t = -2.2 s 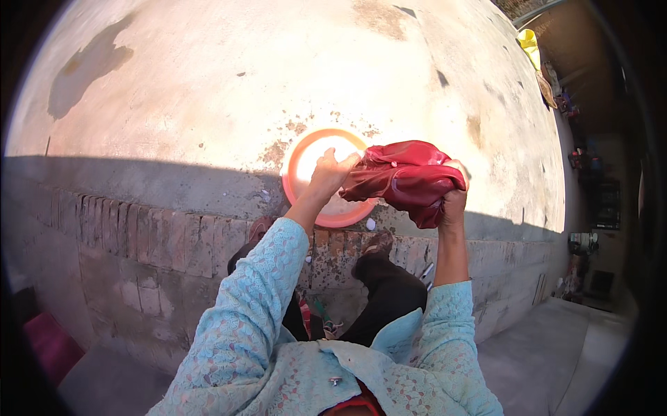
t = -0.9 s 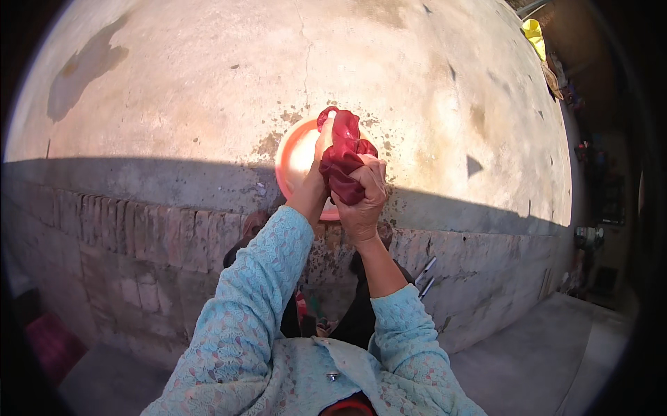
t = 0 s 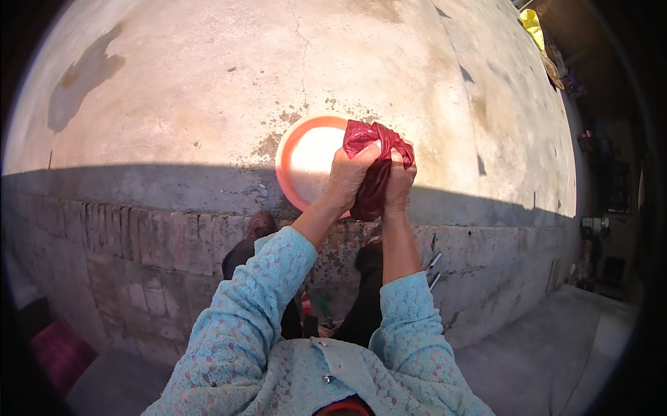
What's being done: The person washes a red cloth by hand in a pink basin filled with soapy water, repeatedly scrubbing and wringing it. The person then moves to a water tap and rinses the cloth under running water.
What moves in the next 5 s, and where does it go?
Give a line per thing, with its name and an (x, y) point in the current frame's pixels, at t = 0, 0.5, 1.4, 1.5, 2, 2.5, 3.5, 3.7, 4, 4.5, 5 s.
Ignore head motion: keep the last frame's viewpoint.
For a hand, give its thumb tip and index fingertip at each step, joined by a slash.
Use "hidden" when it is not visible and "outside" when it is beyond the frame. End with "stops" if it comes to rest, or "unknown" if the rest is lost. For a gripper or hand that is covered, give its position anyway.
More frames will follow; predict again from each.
red cloth: (377, 166) (386, 169) (377, 148) (386, 157) (409, 160) (357, 161) (404, 167) (408, 166) (374, 153) (385, 153) (373, 162)
left hand: (375, 144)/(377, 141) (374, 143)/(381, 139) (376, 148)/(383, 123) (381, 152)/(396, 127) (358, 132)/(354, 140) (350, 120)/(366, 130) (372, 146)/(386, 148) (371, 149)/(391, 150) (351, 131)/(379, 131) (374, 155)/(371, 150) (372, 147)/(373, 149)
right hand: (391, 149)/(389, 141) (411, 144)/(400, 137) (381, 154)/(389, 127) (395, 151)/(401, 131) (434, 156)/(424, 137) (358, 181)/(382, 169) (427, 146)/(416, 133) (432, 149)/(427, 133) (391, 161)/(399, 141) (400, 147)/(394, 141) (396, 141)/(403, 115)

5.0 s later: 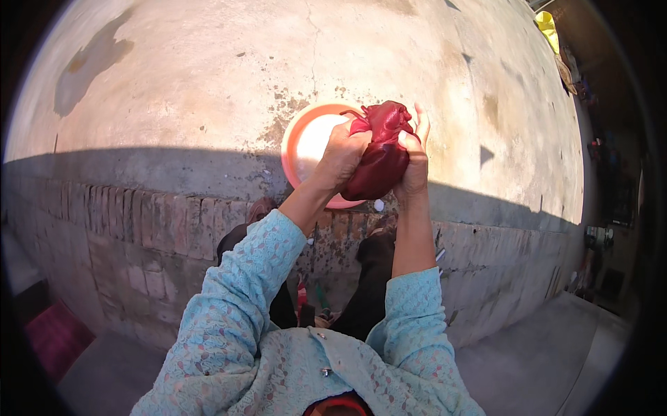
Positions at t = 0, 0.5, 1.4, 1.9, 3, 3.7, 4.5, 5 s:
red cloth: (379, 152) (383, 155) (403, 146) (399, 148) (377, 133) (390, 140) (381, 142) (386, 146)
left hand: (378, 136)/(380, 138) (367, 118)/(394, 130) (398, 139)/(391, 142) (400, 147)/(390, 149) (345, 111)/(354, 106) (323, 96)/(325, 90) (334, 96)/(337, 98) (316, 99)/(326, 105)
right hand: (404, 132)/(413, 105) (403, 147)/(400, 130) (424, 142)/(407, 140) (421, 141)/(405, 141) (413, 146)/(408, 129) (462, 154)/(451, 134) (458, 149)/(443, 130) (468, 152)/(456, 139)

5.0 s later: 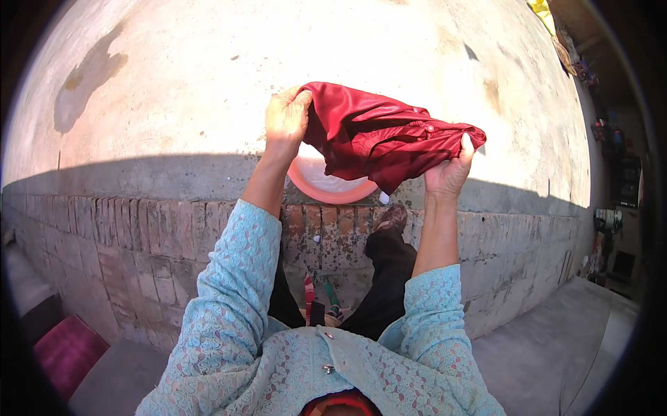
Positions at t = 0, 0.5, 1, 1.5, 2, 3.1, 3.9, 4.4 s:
red cloth: (381, 135) (335, 145) (335, 145) (331, 135) (327, 152) (372, 128) (339, 138) (332, 133)
left hand: (307, 94)/(317, 99) (303, 95)/(304, 83) (301, 91)/(303, 85) (264, 127)/(266, 121) (283, 129)/(289, 121) (366, 124)/(381, 124) (351, 102)/(357, 105) (330, 97)/(348, 108)
right hand: (468, 136)/(454, 123) (416, 142)/(436, 127) (362, 157)/(371, 142) (309, 174)/(329, 147) (345, 173)/(340, 170) (422, 129)/(425, 111) (355, 150)/(371, 138) (318, 173)/(329, 135)

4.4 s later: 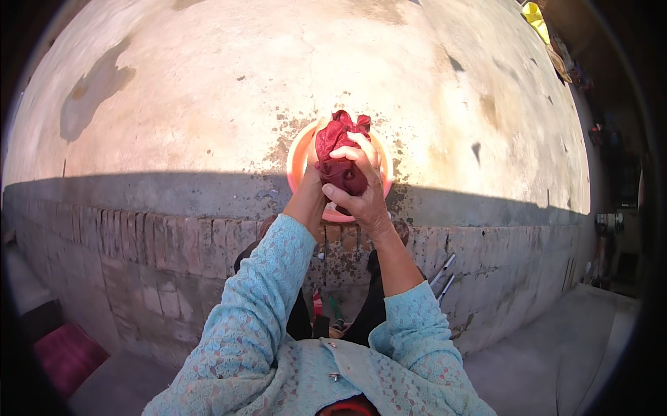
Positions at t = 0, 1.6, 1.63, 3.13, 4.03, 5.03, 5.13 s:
red cloth: (342, 154) (377, 168) (375, 167) (373, 158) (372, 151) (334, 170) (334, 170)
left hand: (337, 119)/(354, 130) (366, 146)/(376, 147) (360, 139)/(374, 142) (370, 140)/(361, 153) (313, 102)/(323, 109) (317, 111)/(312, 104) (315, 111)/(311, 104)
right hand: (326, 190)/(336, 155) (411, 148)/(391, 130) (410, 151)/(392, 134) (383, 146)/(378, 139) (443, 151)/(443, 143) (407, 167)/(410, 155) (406, 164)/(409, 154)

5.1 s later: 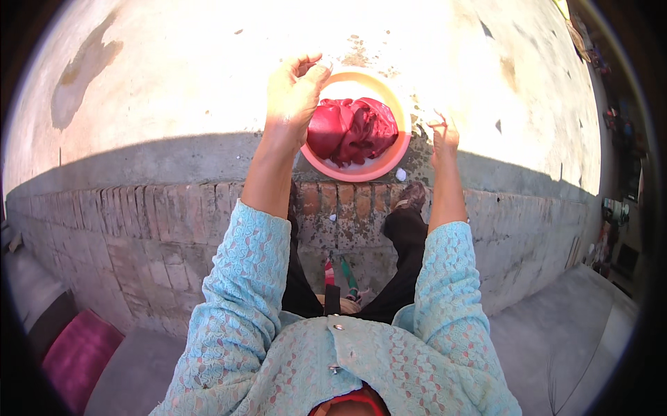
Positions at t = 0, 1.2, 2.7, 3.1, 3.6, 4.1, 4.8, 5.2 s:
red cloth: (351, 131) (342, 132) (382, 119) (400, 115) (410, 119) (391, 110) (449, 138) (371, 149)
left hand: (329, 63)/(323, 54) (301, 105)/(294, 96) (394, 95)/(401, 88) (401, 99)/(406, 97) (376, 90)/(386, 88) (371, 96)/(379, 83) (406, 106)/(415, 102) (378, 82)/(395, 89)
right hand: (428, 126)/(431, 114) (357, 154)/(357, 153) (410, 97)/(428, 76) (399, 104)/(415, 108) (408, 119)/(422, 103) (392, 98)/(404, 107) (468, 105)/(455, 94) (401, 139)/(415, 138)

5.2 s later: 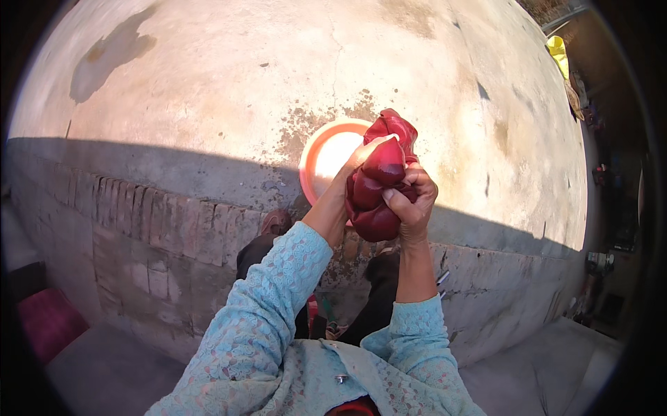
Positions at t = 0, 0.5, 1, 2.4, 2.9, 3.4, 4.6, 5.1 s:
red cloth: (381, 177) (398, 181) (386, 161) (426, 175) (415, 187) (372, 152) (399, 150) (408, 151)
left hand: (384, 134)/(397, 142) (396, 156)/(397, 146) (366, 125)/(398, 133) (411, 156)/(405, 161) (409, 167)/(398, 168) (341, 108)/(367, 108) (341, 110)/(342, 102) (344, 119)/(337, 100)
right hand: (397, 182)/(408, 182) (416, 167)/(412, 152) (400, 165)/(416, 143) (437, 161)/(421, 157) (423, 166)/(411, 162) (446, 168)/(429, 139) (481, 169)/(468, 152) (497, 178)/(484, 159)

